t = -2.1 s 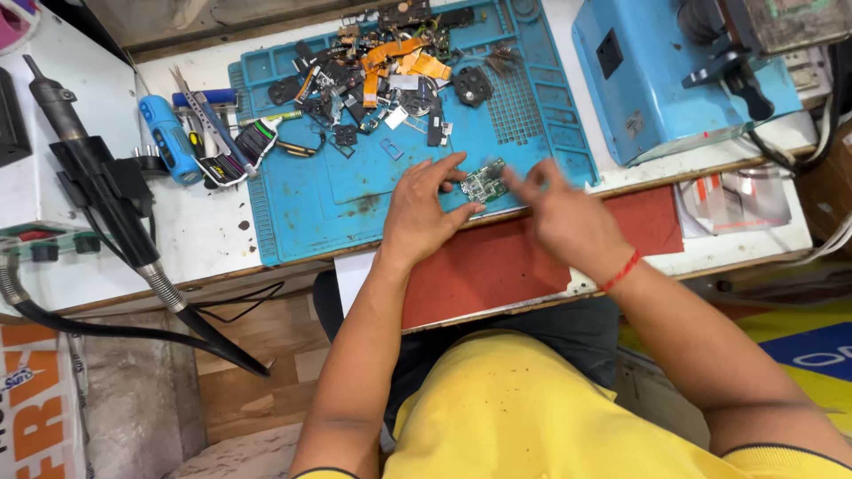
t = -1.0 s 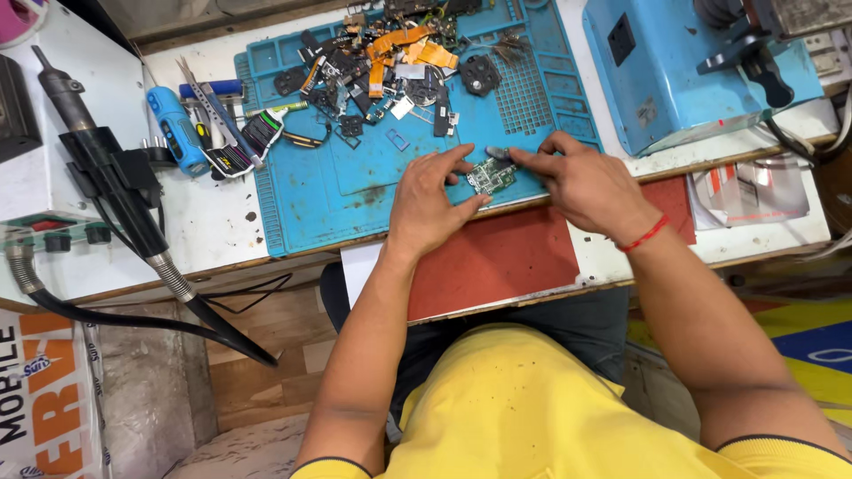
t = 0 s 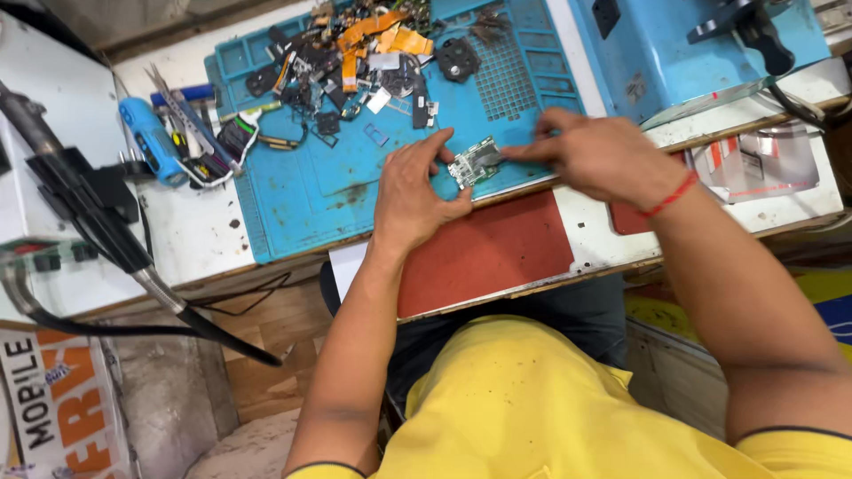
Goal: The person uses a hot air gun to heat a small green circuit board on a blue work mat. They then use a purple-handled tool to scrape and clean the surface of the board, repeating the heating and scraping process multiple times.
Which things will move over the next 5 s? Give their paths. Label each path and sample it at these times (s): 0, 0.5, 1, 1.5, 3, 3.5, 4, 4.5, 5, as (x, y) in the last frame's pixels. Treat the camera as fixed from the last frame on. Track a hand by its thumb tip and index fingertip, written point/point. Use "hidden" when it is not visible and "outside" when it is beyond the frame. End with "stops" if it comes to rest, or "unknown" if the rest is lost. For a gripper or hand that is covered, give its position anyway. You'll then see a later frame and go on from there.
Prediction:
purple-handled toothbrush: (490, 158) (479, 182) (480, 169) (493, 146) (485, 167) (487, 175) (458, 152) (481, 167) (477, 176)
left hand: (467, 196)/(452, 134) (466, 193)/(450, 141) (469, 194)/(454, 140) (473, 196)/(458, 140) (471, 196)/(452, 137) (475, 195)/(452, 136) (470, 196)/(451, 135) (473, 189)/(456, 153) (474, 201)/(468, 191)
right hand: (543, 170)/(488, 162) (526, 212)/(501, 172) (509, 196)/(484, 159) (523, 210)/(497, 175) (517, 200)/(484, 169) (520, 207)/(484, 166) (503, 197)/(472, 163) (536, 191)/(497, 164) (533, 192)/(495, 167)

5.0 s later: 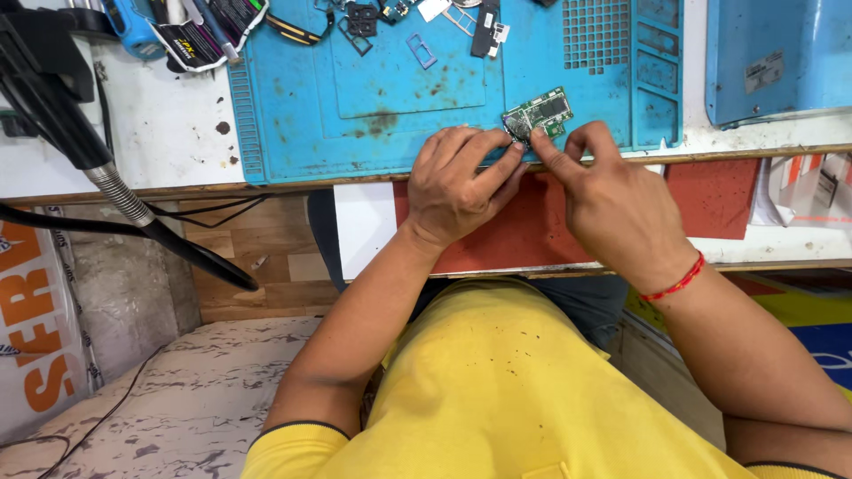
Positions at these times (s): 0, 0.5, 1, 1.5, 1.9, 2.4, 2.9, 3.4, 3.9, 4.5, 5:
small green circuit board: (538, 116) (529, 120) (541, 102) (537, 111) (555, 118) (550, 113) (532, 115) (521, 117) (519, 107) (518, 132) (518, 132)
purple-handled toothbrush: (524, 128) (516, 135) (510, 118) (539, 142) (548, 141) (582, 161) (521, 135) (613, 136) (536, 119) (597, 66) (597, 69)
black hot air gun with hose: (53, 109) (53, 109) (53, 109) (53, 109) (53, 109) (53, 109) (53, 109) (53, 109) (53, 109) (53, 109) (5, 102)
left hand: (517, 160)/(515, 146) (515, 147)/(494, 104) (519, 157)/(504, 110) (524, 160)/(505, 115) (530, 149)/(518, 123) (525, 137)/(535, 118) (520, 134)/(508, 133) (516, 149)/(505, 100) (511, 162)/(493, 113) (395, 139)/(343, 85) outside/(26, 110)
right hand: (587, 162)/(550, 121) (561, 175)/(536, 130) (553, 165)/(515, 123) (579, 195)/(555, 154) (573, 185)/(555, 149) (582, 187)/(575, 149) (556, 177)/(538, 129) (603, 176)/(603, 130) (562, 183)/(541, 135) (608, 133)/(614, 95) (562, 191)/(569, 162)

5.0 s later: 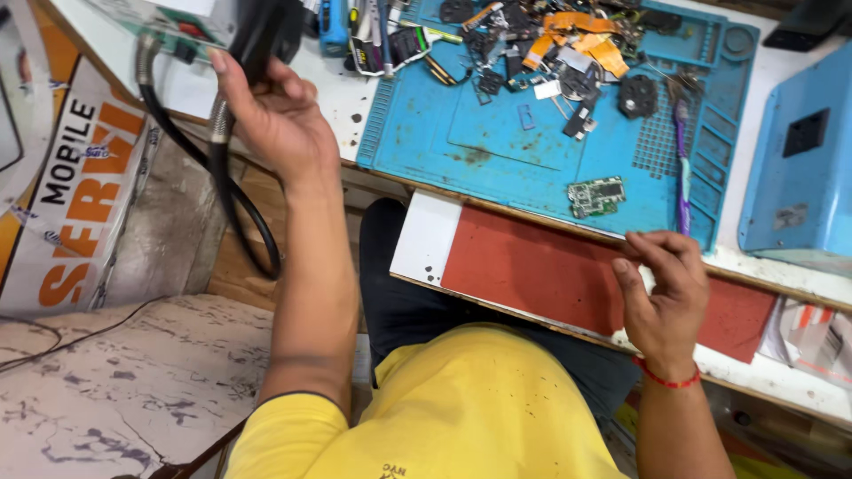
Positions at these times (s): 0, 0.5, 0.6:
black hot air gun with hose: (256, 40) (569, 187) (571, 165)
left hand: (223, 60)/(256, 51) (538, 183)/(535, 149) (578, 191)/(578, 135)
right hand: (620, 255)/(634, 232) (558, 234)/(597, 166) (559, 212)/(603, 148)

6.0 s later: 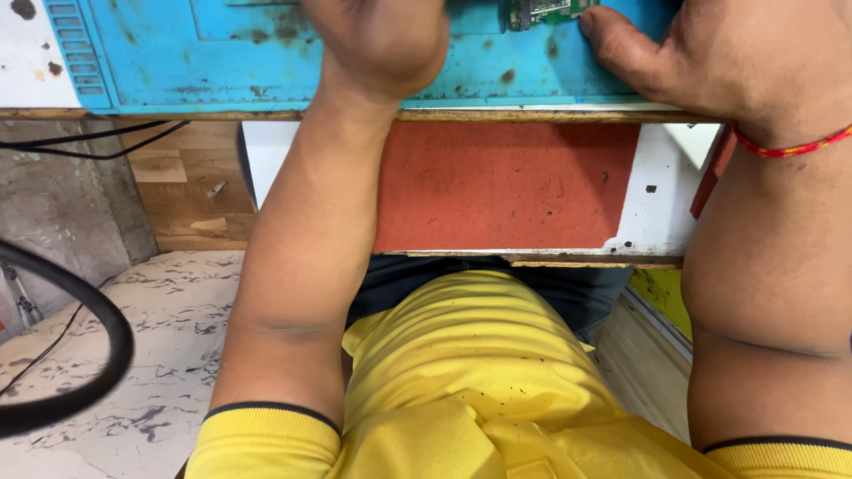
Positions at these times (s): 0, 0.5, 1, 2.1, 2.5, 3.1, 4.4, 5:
small green circuit board: hidden (558, 11) outside outside stops

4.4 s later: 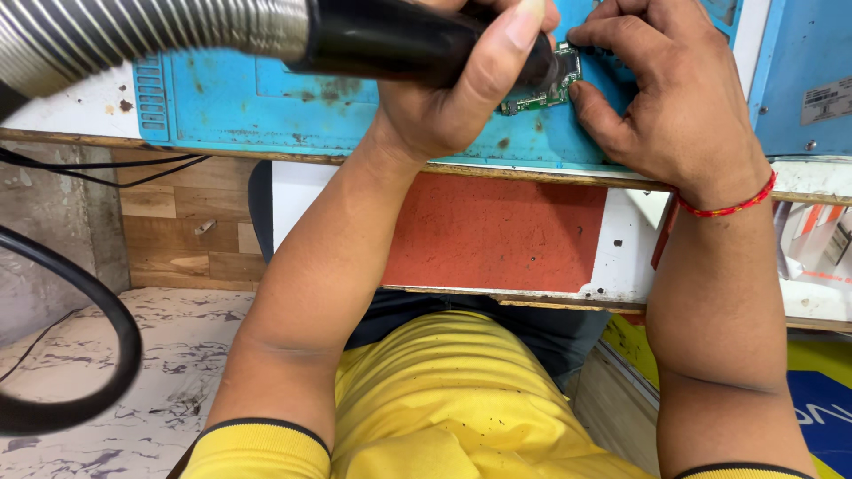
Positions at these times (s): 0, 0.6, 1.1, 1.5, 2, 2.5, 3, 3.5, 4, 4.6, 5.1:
black hot air gun with hose: (419, 43) (413, 33) (414, 30) (408, 30) (421, 30) (426, 43) (423, 25) (435, 38) (425, 41) (434, 55) (427, 46)
left hand: (521, 14)/(536, 15) (511, 10)/(527, 14) (516, 9)/(535, 9) outside/(524, 1) (511, 11)/(529, 9) (525, 16)/(547, 4) outside/(530, 3) outside/(541, 13) outside/(532, 11) (541, 13)/(537, 22) outside/(543, 15)

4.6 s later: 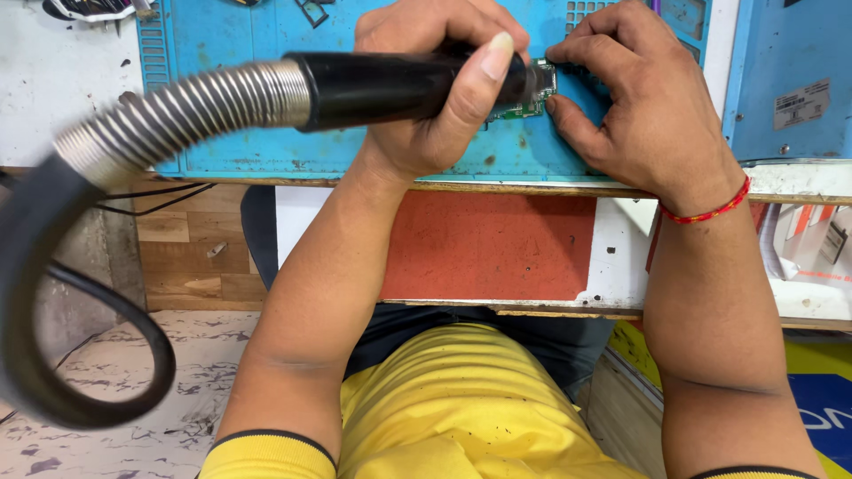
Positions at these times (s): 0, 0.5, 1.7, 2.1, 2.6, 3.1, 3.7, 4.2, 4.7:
black hot air gun with hose: (413, 87) (406, 79) (377, 68) (391, 67) (392, 64) (393, 72) (411, 70) (392, 70) (392, 68)
left hand: (506, 45)/(506, 53) (493, 34)/(510, 47) (473, 45)/(479, 62) (470, 43)/(479, 66) (471, 46)/(478, 71) (483, 50)/(496, 62) (493, 41)/(509, 50) (481, 41)/(502, 43) (482, 41)/(502, 44)
right hand: (563, 104)/(561, 63) (567, 104)/(564, 63) (584, 97)/(583, 65) (583, 97)/(581, 64) (585, 96)/(582, 65) (584, 94)/(577, 58) stops

